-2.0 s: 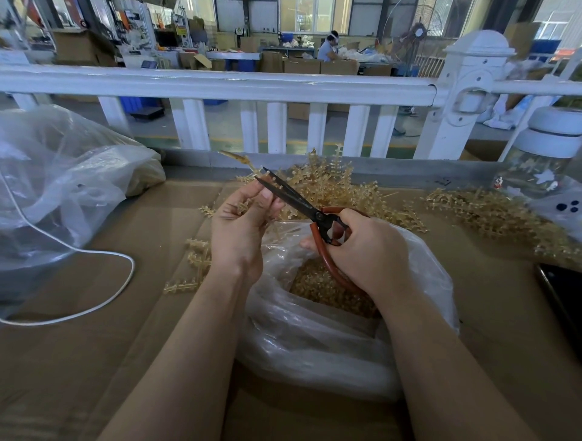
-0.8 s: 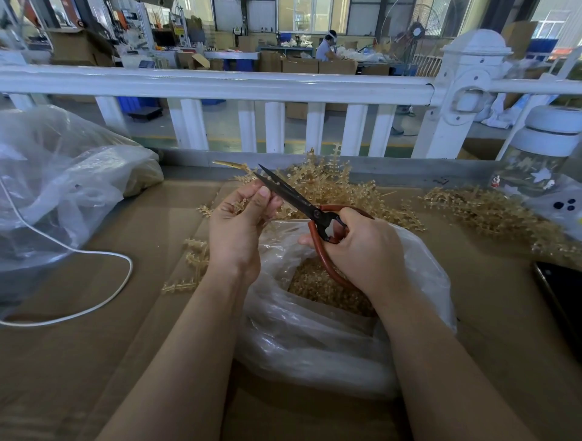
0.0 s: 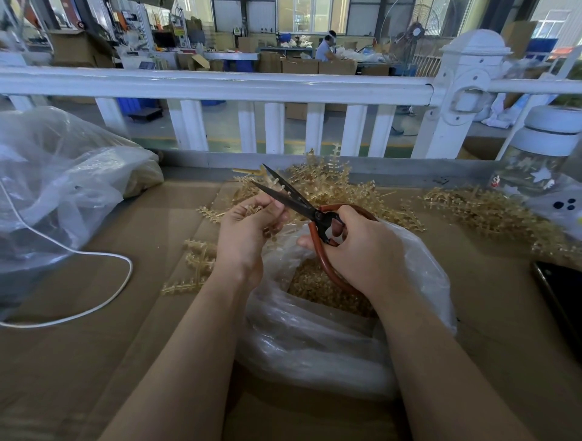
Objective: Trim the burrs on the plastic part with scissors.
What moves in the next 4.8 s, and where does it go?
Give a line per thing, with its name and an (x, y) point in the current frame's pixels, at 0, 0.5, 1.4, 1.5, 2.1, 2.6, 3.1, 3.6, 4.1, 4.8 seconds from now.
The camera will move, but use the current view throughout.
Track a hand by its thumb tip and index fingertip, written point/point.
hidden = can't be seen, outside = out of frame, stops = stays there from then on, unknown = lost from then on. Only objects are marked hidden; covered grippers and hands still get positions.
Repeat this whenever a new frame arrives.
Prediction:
left hand: (284, 207)/(280, 207) (284, 208)/(283, 205) (282, 200)/(284, 198) (282, 200)/(282, 202) (289, 202)/(289, 206) (290, 202)/(291, 204) (291, 206)/(288, 204) (294, 207)/(291, 204) (291, 203)/(293, 207) (290, 200)/(289, 200)
right hand: (299, 234)/(333, 235) (299, 236)/(332, 237) (299, 236)/(333, 238) (301, 234)/(333, 235) (299, 234)/(327, 226) (302, 234)/(330, 232) (300, 233)/(328, 229) (300, 234)/(325, 229) (300, 232)/(327, 224) (299, 235)/(329, 239)

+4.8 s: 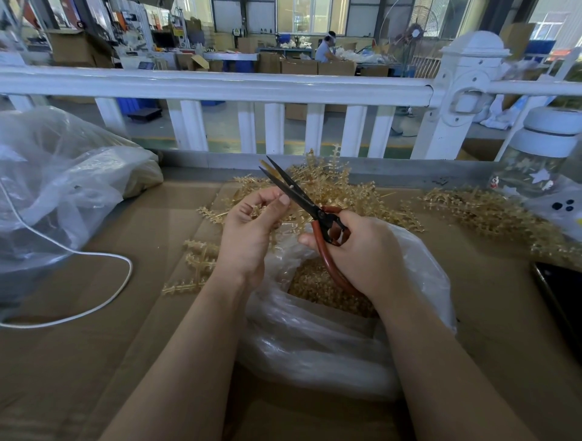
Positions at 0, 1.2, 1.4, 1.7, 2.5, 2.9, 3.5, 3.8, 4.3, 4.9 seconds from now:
red-handled black scissors: (318, 215) (325, 204) (322, 206) (329, 200) (347, 191) (321, 214) stops
golden plastic leafy sprig: (292, 195) (291, 212) (293, 214) (297, 215) (308, 200) (276, 190) (268, 189) (267, 190) (270, 190) (278, 192)
left hand: (291, 200)/(289, 201) (283, 201)/(285, 201) (286, 201)/(288, 204) (294, 201)/(294, 210) (299, 209)/(303, 207) (284, 203)/(282, 195) (278, 201)/(281, 192) (277, 201)/(279, 193) (281, 203)/(282, 195) (285, 206)/(288, 201)
right hand: (300, 236)/(329, 240) (306, 222)/(316, 229) (303, 228)/(310, 226) (310, 223)/(315, 231) (322, 207)/(332, 218) (301, 236)/(322, 225) (295, 238)/(327, 233) (297, 239)/(328, 234) (299, 238)/(328, 234) (300, 235)/(330, 235)

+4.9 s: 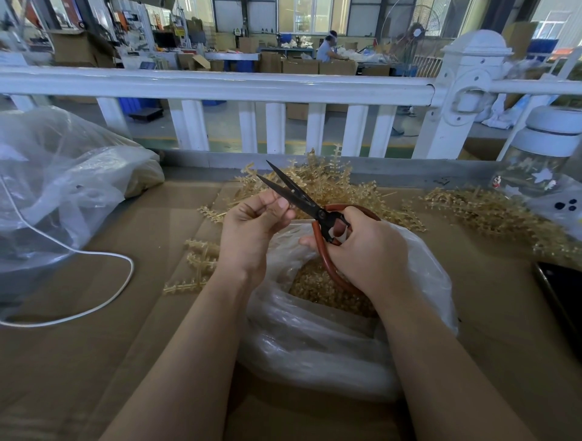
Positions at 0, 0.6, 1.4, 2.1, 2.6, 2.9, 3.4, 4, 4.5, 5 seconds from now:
red-handled black scissors: (321, 215) (323, 215) (323, 215) (317, 219) (333, 199) (332, 200) (322, 215) stops
golden plastic leafy sprig: (280, 191) (291, 188) (292, 188) (280, 193) (311, 211) (311, 211) (285, 193) stops
left hand: (287, 205)/(290, 201) (286, 208)/(289, 211) (287, 208)/(292, 209) (283, 203)/(283, 204) (314, 222)/(317, 221) (306, 209)/(310, 216) (282, 197)/(290, 206) stops
right hand: (302, 234)/(332, 235) (303, 234)/(331, 230) (302, 235)/(326, 232) (296, 238)/(322, 239) (315, 219)/(319, 226) (315, 220)/(320, 227) (300, 235)/(323, 222) (301, 233)/(331, 232) (300, 237)/(332, 239) (299, 236)/(333, 240)

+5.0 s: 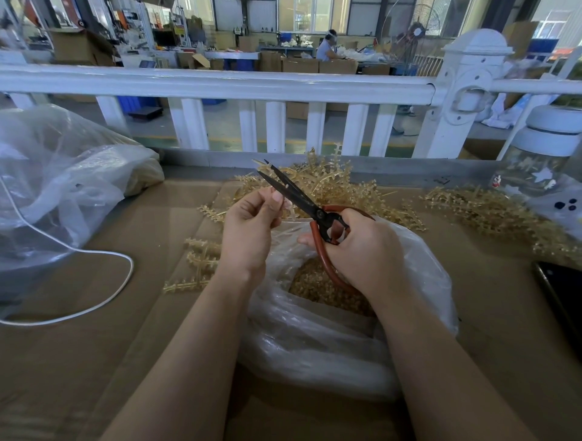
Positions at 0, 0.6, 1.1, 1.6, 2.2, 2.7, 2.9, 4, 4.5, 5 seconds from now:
red-handled black scissors: (318, 215) (316, 219) (330, 200) (336, 193) (320, 212) stops
golden plastic leafy sprig: (282, 192) (276, 196) (302, 205) (309, 208) (286, 203) (287, 207) (289, 207) stops
left hand: (279, 193)/(289, 204) (269, 197)/(278, 203) (298, 207)/(303, 210) (305, 208)/(306, 214) (281, 197)/(280, 209) (283, 204)/(290, 206) (285, 202)/(290, 206) (283, 206)/(292, 204) (286, 205)/(290, 209) (274, 192)/(285, 190)
right hand: (299, 234)/(333, 239) (298, 235)/(316, 230) (309, 215)/(322, 233) (315, 222)/(318, 220) (297, 232)/(319, 220) (299, 234)/(328, 229) (300, 233)/(328, 228) (303, 230)/(329, 226) (303, 230)/(330, 227) (303, 230)/(333, 235)

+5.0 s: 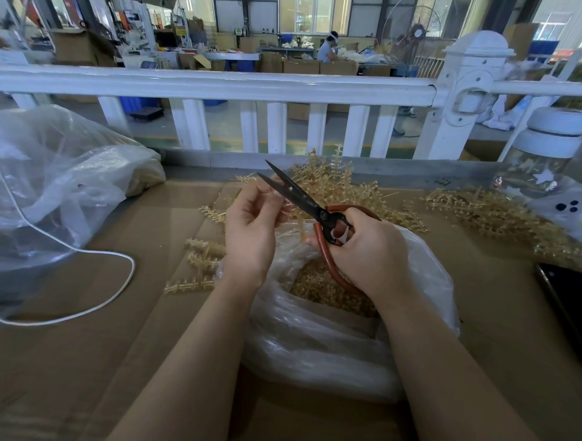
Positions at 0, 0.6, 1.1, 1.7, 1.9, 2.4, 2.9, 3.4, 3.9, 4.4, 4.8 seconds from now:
red-handled black scissors: (322, 216) (323, 216) (322, 216) (322, 215) (323, 214) (330, 203) (344, 192) (357, 187) (339, 196) (328, 204) (333, 198)
golden plastic leafy sprig: (294, 209) (295, 212) (294, 211) (293, 210) (293, 210) (283, 209) (313, 205) (305, 202) (284, 193) (297, 196) (295, 194)
left hand: (276, 193)/(286, 192) (280, 200)/(293, 206) (284, 195)/(300, 197) (285, 194)/(300, 197) (280, 193)/(294, 195) (258, 190)/(263, 191) (296, 220)/(293, 208) (315, 223)/(317, 218) (299, 206)/(301, 201) (313, 216)/(313, 214) (309, 214)/(311, 210)
right hand: (304, 231)/(334, 236) (305, 233)/(330, 227) (307, 231)/(329, 231) (304, 232)/(331, 238) (302, 235)/(327, 236) (307, 218)/(319, 238) (325, 215)/(327, 222) (328, 204)/(334, 208) (315, 212)/(327, 222) (309, 225)/(312, 226) (314, 219)/(319, 223)

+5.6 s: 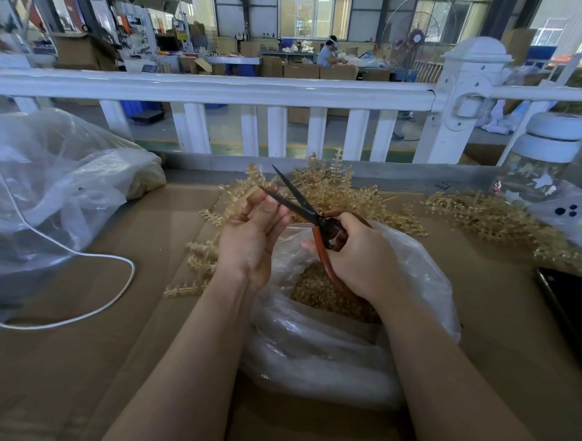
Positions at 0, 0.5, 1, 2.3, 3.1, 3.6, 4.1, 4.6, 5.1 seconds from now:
red-handled black scissors: (320, 221) (319, 222) (319, 223) (319, 222) (320, 219) (320, 220) (329, 205) (341, 201) (347, 197)
golden plastic leafy sprig: (256, 192) (255, 193) (257, 190) (261, 192) (268, 194) (254, 198) (294, 207) (296, 203) (306, 205)
left hand: (276, 201)/(272, 195) (280, 205)/(278, 198) (280, 204)/(279, 196) (283, 209)/(287, 201) (296, 217)/(299, 209) (280, 207)/(283, 202) (314, 227)/(319, 224) (298, 199)/(271, 218) (312, 214)/(307, 222)
right hand: (302, 238)/(323, 228) (299, 240)/(324, 230) (300, 239)/(327, 236) (299, 239)/(327, 238) (302, 238)/(334, 241) (303, 238)/(327, 240) (310, 224)/(311, 231) (322, 222)/(321, 234) (326, 222)/(326, 234)

